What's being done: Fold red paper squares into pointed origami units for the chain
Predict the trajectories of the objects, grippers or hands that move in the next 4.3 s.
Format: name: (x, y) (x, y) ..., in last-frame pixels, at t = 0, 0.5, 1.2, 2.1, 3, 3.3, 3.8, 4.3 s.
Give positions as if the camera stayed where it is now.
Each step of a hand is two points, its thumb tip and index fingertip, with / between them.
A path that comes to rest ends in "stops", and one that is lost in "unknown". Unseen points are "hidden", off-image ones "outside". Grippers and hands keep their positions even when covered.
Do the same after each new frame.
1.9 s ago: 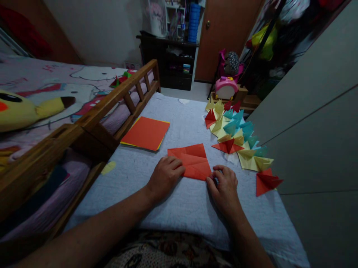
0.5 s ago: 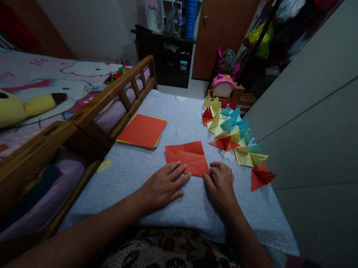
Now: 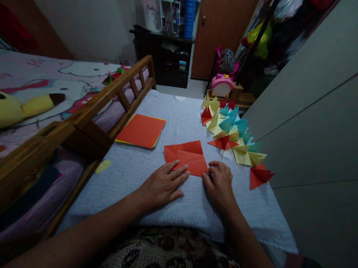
left hand: (183, 195)/(188, 175) (187, 197)/(190, 173) (188, 194)/(192, 173) (186, 193)/(191, 172) (175, 193)/(178, 174) (166, 188)/(167, 173) (176, 176)/(186, 164) (176, 172)/(180, 174)
right hand: (205, 174)/(206, 176) (206, 173)/(206, 177) (208, 183)/(201, 179) (206, 197)/(204, 184) (193, 188)/(190, 180) (193, 188)/(189, 181) (200, 174)/(198, 173) (195, 192)/(191, 171)

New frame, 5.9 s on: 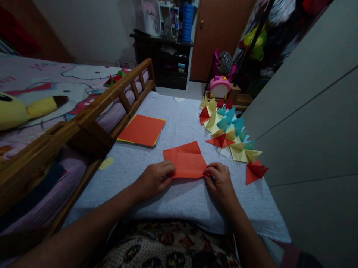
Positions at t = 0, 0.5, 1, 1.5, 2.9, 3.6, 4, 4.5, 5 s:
left hand: (171, 176)/(174, 178) (177, 176)/(177, 179) (178, 167)/(173, 173) (176, 163)/(172, 167) (176, 160)/(174, 162) (186, 193)/(192, 172) (186, 196)/(191, 173) (187, 194)/(190, 173) (195, 201)/(198, 174)
right hand: (207, 175)/(203, 174) (207, 176)/(205, 167) (206, 174)/(204, 174) (207, 173)/(206, 174) (207, 173)/(206, 175) (207, 173)/(207, 175) (207, 173)/(207, 175) (208, 173)/(208, 173) (215, 173)/(210, 172)

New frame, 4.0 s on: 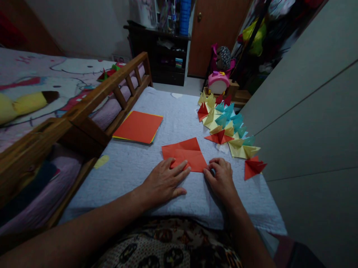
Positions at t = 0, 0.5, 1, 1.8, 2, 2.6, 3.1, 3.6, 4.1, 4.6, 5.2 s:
creased red origami paper: (186, 155) (185, 155) (186, 155) (185, 154) (185, 153) (184, 155) (184, 154) (185, 156) (184, 156) (190, 154) (190, 162)
left hand: (185, 192)/(190, 170) (186, 191)/(189, 170) (194, 198)/(197, 170) (194, 197)/(197, 171) (192, 196)/(195, 170) (171, 192)/(173, 172) (175, 189)/(177, 170) (169, 189)/(169, 173) (166, 176)/(169, 161) (172, 170)/(177, 171) (168, 165)/(171, 167)
right hand: (206, 169)/(206, 171) (207, 170)/(207, 170) (214, 169)/(209, 169) (208, 177)/(200, 169) (203, 180)/(192, 172) (182, 183)/(179, 167) (178, 185)/(177, 168) (205, 187)/(203, 173) (198, 174)/(196, 162) (194, 176)/(191, 169) (195, 184)/(187, 172)

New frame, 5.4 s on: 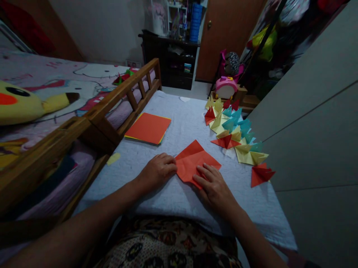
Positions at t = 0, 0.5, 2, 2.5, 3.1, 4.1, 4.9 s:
left hand: (176, 171)/(177, 172) (175, 168)/(176, 169) (177, 166)/(172, 170) (186, 195)/(193, 181) (185, 209)/(190, 181) (181, 210)/(184, 182) (179, 195)/(181, 174)
right hand: (197, 186)/(193, 178) (200, 178)/(198, 182) (202, 169)/(204, 173) stops

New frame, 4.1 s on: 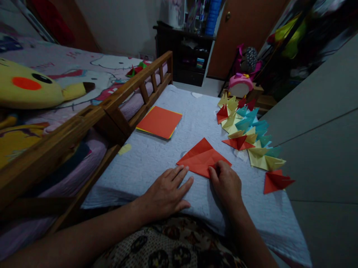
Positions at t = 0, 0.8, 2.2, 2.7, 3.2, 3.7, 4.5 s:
left hand: (188, 207)/(192, 180) (187, 192)/(190, 171) (181, 166)/(180, 168) (180, 167)/(179, 168) (181, 168)/(186, 163) (199, 194)/(202, 176) (203, 208)/(202, 177)
right hand: (212, 167)/(214, 172) (211, 167)/(213, 172) (211, 168)/(213, 173) (211, 167)/(213, 173) (210, 167)/(213, 172) (211, 167)/(213, 171) (214, 167)/(215, 164)

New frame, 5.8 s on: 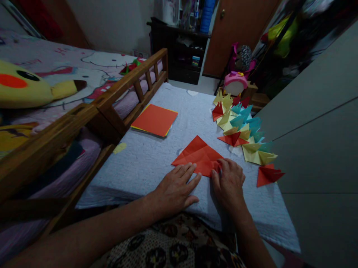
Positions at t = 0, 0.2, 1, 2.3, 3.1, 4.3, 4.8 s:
left hand: (196, 201)/(201, 176) (197, 201)/(201, 176) (197, 198)/(199, 175) (175, 163)/(174, 165) (176, 168)/(181, 162) (180, 190)/(183, 168) (177, 188)/(181, 167)
right hand: (216, 170)/(217, 162) (208, 169)/(214, 158) (200, 173)/(191, 167) (186, 182)/(182, 168) (184, 185)/(184, 167) (191, 183)/(188, 176) (189, 185)/(186, 175)

